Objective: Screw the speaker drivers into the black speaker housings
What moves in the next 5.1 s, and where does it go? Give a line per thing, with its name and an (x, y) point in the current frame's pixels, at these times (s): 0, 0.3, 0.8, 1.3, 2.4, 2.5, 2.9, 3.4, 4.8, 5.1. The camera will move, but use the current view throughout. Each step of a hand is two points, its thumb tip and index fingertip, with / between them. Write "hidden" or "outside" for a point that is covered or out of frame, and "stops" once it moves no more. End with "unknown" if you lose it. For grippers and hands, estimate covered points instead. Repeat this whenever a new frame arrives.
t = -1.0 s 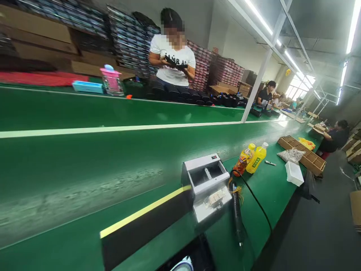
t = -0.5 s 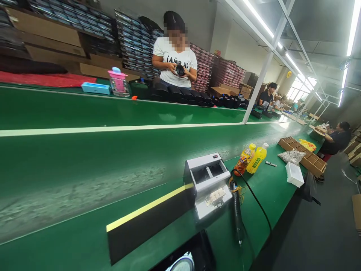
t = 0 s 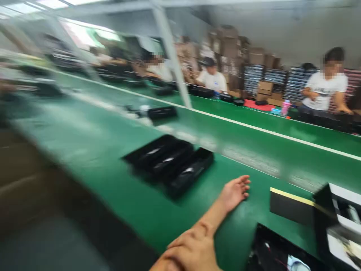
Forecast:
left hand: (242, 175)/(246, 177) (242, 178)/(247, 181) (246, 180)/(251, 184) (257, 197)/(262, 191) (331, 237)/(331, 236) (328, 235)/(332, 233) (332, 230)/(330, 233) (342, 229)/(337, 229) (335, 230)/(332, 228) (336, 234)/(338, 228)

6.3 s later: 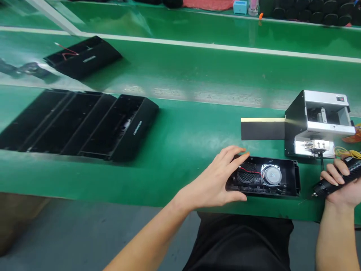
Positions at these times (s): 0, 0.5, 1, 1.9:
black electric screwdriver: (340, 178) (333, 176) (335, 174) (334, 171)
left hand: (246, 193)/(249, 158) (240, 168)/(237, 176) (265, 174)/(265, 181) (283, 184)/(285, 176)
right hand: outside/(346, 160) outside/(338, 159) outside/(336, 162) (355, 161)/(335, 160)

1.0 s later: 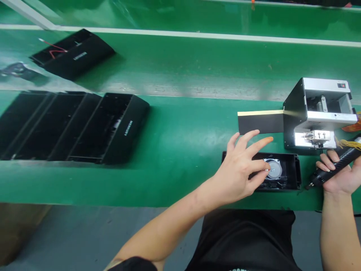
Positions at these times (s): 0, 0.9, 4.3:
black electric screwdriver: (336, 164) (335, 161) (332, 181)
left hand: (265, 168)/(266, 175) (284, 176)/(286, 168) (217, 146)/(225, 146)
right hand: outside/(336, 152) (356, 150)/(335, 150) (329, 151)/(318, 149)

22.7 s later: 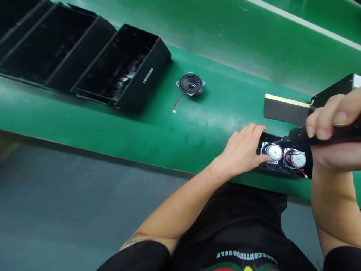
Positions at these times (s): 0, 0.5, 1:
black electric screwdriver: (355, 127) (301, 118) (294, 119)

